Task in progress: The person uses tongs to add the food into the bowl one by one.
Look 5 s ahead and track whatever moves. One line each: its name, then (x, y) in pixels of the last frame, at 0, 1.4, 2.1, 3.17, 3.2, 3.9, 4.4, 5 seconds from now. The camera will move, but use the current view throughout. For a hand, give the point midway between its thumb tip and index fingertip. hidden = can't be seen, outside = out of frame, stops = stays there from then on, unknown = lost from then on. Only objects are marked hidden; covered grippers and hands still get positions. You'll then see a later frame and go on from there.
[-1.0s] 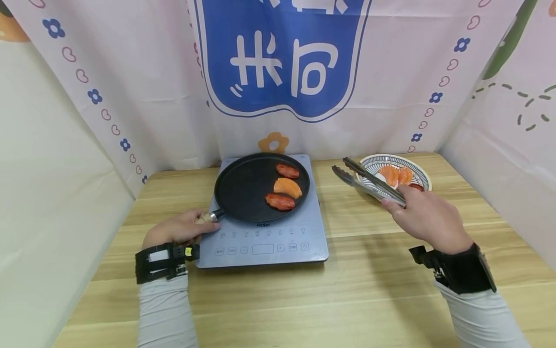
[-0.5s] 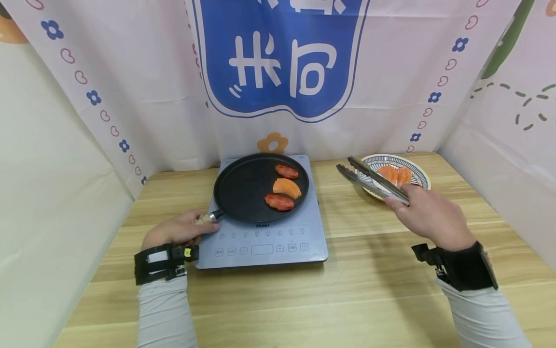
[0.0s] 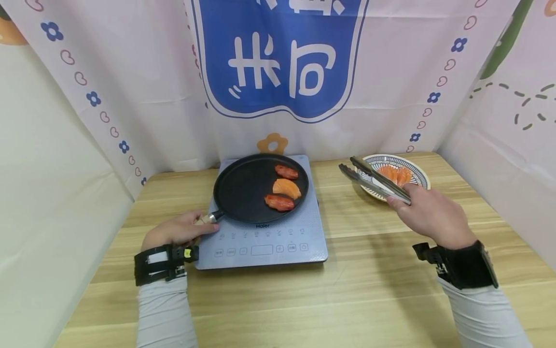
metal tongs: (378, 181) (390, 179) (397, 178) (405, 180) stops
right hand: (385, 196) (397, 189) (406, 196) (413, 201) stops

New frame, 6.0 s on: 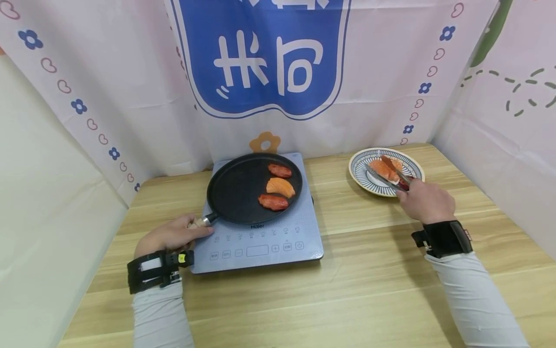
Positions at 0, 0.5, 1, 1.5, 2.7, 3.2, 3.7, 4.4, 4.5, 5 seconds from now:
striped orange salmon slice: (380, 167) (374, 169) (375, 168) (374, 167) (370, 164) (368, 161) (368, 158) (366, 153) stops

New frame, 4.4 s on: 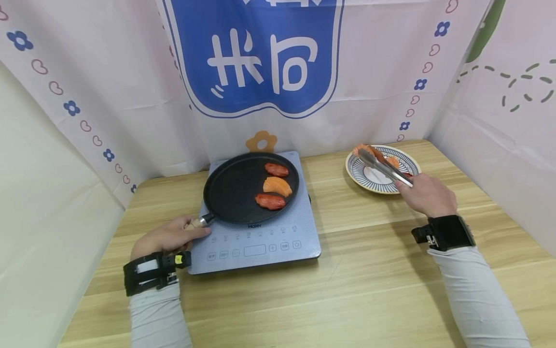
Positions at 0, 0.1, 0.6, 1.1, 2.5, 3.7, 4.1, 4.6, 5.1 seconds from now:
metal tongs: (387, 167) (387, 167) (387, 166) (385, 164) (382, 159) (375, 158) (371, 158) (367, 158) (360, 159)
striped orange salmon slice: (362, 151) (362, 151) (362, 148) (361, 146) (355, 138) (347, 136) (343, 136) (337, 135) (328, 136)
right hand: (394, 188) (394, 187) (395, 186) (393, 181) (390, 182) (383, 182) (382, 183) (379, 184) (373, 186)

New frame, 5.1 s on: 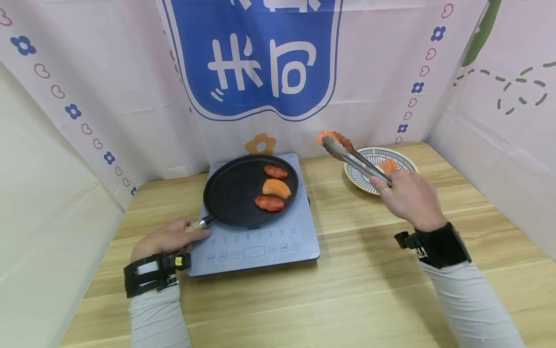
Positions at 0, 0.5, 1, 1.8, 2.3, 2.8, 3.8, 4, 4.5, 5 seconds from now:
metal tongs: (358, 160) (351, 161) (339, 159) (315, 157) (304, 163) (288, 174) (272, 193) (269, 196) (265, 205) (266, 210)
striped orange salmon slice: (327, 138) (320, 139) (308, 137) (286, 136) (273, 144) (256, 157) (239, 180) (237, 185) (236, 197) (237, 205)
right hand: (371, 188) (365, 186) (352, 185) (330, 181) (319, 187) (305, 196) (291, 211) (289, 215) (285, 221) (285, 226)

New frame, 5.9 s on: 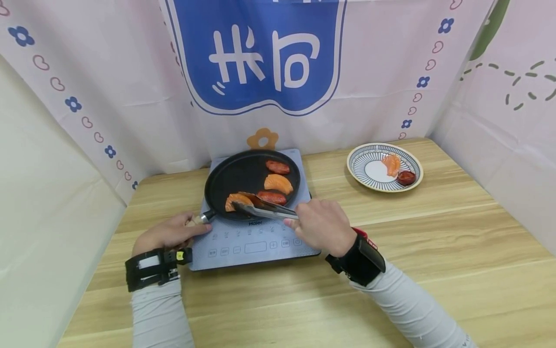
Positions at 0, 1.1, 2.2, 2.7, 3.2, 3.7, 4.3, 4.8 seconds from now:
metal tongs: (268, 208) (268, 208) (269, 206) (273, 202) (277, 199) (282, 195) (289, 193) (296, 191)
right hand: (287, 225) (288, 225) (290, 224) (293, 221) (297, 219) (301, 215) (308, 212) (315, 210)

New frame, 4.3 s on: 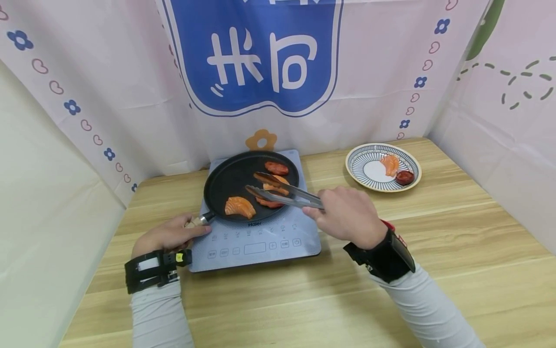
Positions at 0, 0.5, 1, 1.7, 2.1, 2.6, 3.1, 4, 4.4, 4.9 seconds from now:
metal tongs: (288, 193) (295, 191) (305, 186) (320, 177) (328, 173) (336, 169) (346, 164) (361, 161) (370, 159) (378, 158)
right hand: (307, 212) (314, 210) (322, 207) (338, 200) (343, 197) (351, 191) (359, 187) (374, 184) (382, 181) (391, 180)

